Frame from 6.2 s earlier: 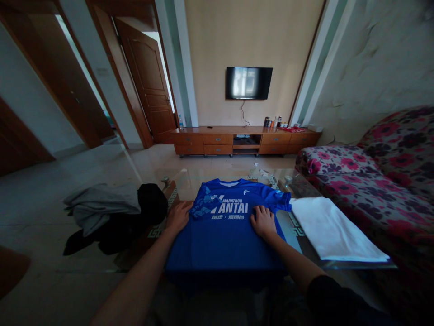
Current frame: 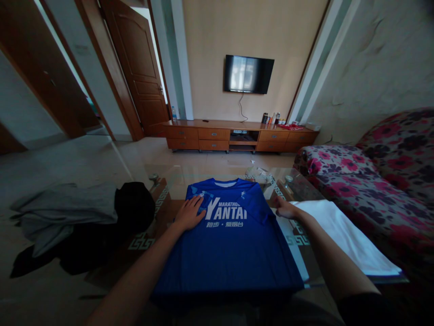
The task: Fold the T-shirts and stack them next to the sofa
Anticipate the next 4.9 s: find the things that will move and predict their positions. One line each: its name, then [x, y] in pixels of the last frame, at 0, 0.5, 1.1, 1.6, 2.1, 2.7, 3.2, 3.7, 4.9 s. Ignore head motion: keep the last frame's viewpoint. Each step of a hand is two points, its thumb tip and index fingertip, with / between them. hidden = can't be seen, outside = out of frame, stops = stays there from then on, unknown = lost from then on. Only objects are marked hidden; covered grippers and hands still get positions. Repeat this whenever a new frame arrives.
right hand: [276, 212]/[272, 203] [278, 216]/[277, 211] [282, 224]/[286, 223] [293, 252]/[301, 256] [296, 276]/[306, 281] [318, 285]/[320, 283] [315, 297]/[316, 294] [322, 301]/[325, 297] [266, 210]/[262, 203]

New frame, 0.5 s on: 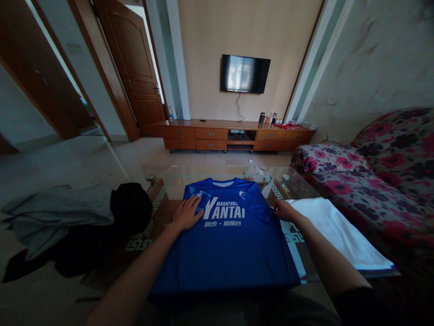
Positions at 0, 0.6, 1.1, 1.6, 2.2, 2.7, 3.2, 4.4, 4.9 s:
right hand: [275, 214]/[274, 209] [279, 222]/[283, 221] [290, 250]/[297, 253] [292, 273]/[302, 277] [314, 280]/[315, 279] [311, 292]/[312, 290] [318, 297]/[321, 293] [263, 208]/[259, 202] [251, 204]/[250, 197]

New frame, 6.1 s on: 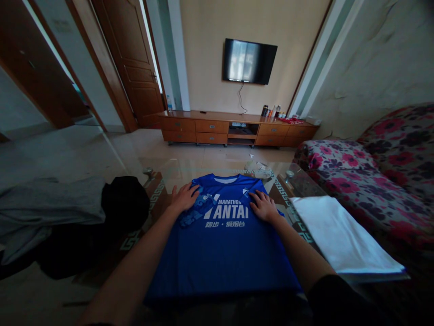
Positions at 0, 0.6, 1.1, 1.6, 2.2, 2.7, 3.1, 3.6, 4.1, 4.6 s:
blue marathon T-shirt: [225, 233] [223, 232] [225, 232] [228, 235] [232, 244] [232, 252] [231, 246] [233, 267] [233, 251] [233, 240]
left hand: [196, 191]/[196, 184] [204, 194]/[199, 183] [200, 187]/[198, 177] [197, 216]/[195, 200] [173, 219]/[175, 218] outside unknown
right hand: [251, 202]/[251, 193] [246, 196]/[252, 183] [252, 191]/[257, 180] [256, 209]/[259, 195] [294, 217]/[288, 217] outside outside outside [326, 269]/[312, 261] [316, 273]/[302, 236]

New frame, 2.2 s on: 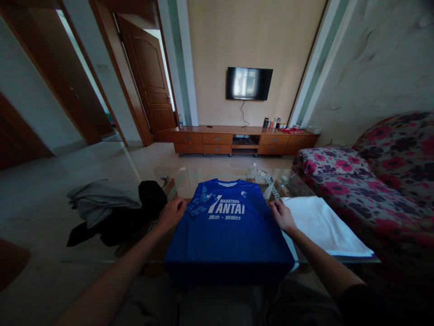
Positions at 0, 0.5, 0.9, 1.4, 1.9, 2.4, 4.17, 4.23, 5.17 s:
blue marathon T-shirt: [228, 227] [228, 232] [228, 230] [227, 240] [226, 227] [227, 221] [226, 239] [227, 237] [230, 221]
left hand: [186, 204]/[187, 205] [157, 303]/[150, 307] unknown
right hand: [271, 205]/[269, 207] [295, 306]/[294, 300] [288, 296]/[290, 294] [298, 304]/[300, 301] [284, 232]/[278, 230] [280, 238]/[277, 218] [328, 266]/[323, 256] [315, 251]/[314, 252] [274, 206]/[277, 203]

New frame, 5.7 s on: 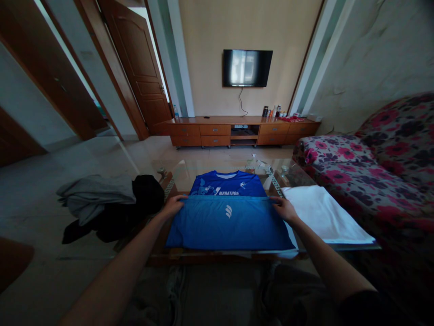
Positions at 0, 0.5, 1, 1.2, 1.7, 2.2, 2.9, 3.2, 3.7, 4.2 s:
left hand: [183, 207]/[188, 199] [183, 208]/[178, 203] [173, 239]/[165, 243] [170, 252]/[162, 254] [162, 257]/[156, 253] [154, 264]/[151, 255] [221, 212]/[222, 200] [221, 210]/[219, 199] [191, 209]/[188, 199] [191, 206]/[186, 195]
right hand: [275, 206]/[270, 200] [278, 208]/[279, 202] [287, 242]/[298, 248] [291, 251]/[297, 253] [298, 249]/[302, 250] [302, 250]/[303, 246] [221, 210]/[222, 199] [223, 211]/[226, 200] [262, 209]/[266, 198] [265, 207]/[271, 196]

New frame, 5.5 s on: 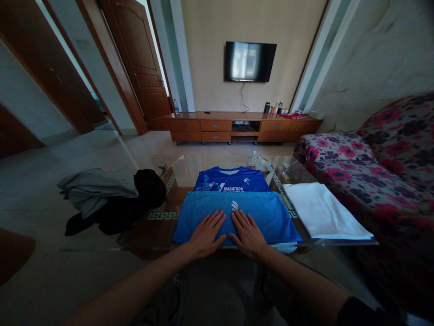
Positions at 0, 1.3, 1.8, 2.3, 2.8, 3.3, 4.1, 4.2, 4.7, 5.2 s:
blue marathon T-shirt: [233, 206] [229, 209] [229, 209] [229, 209] [226, 209] [227, 211] [229, 207] [229, 208] [231, 221] [231, 220]
left hand: [225, 237]/[227, 217] [194, 219]/[195, 203] [197, 211]/[193, 197] [196, 190]/[192, 182] [196, 179]/[193, 175] [198, 174]/[197, 168] [197, 172]/[200, 170] [194, 172]/[197, 170] [192, 230]/[198, 224] [198, 232]/[204, 229]
right hand: [230, 235]/[232, 214] [265, 210]/[268, 196] [265, 210]/[270, 195] [263, 190]/[267, 183] unknown

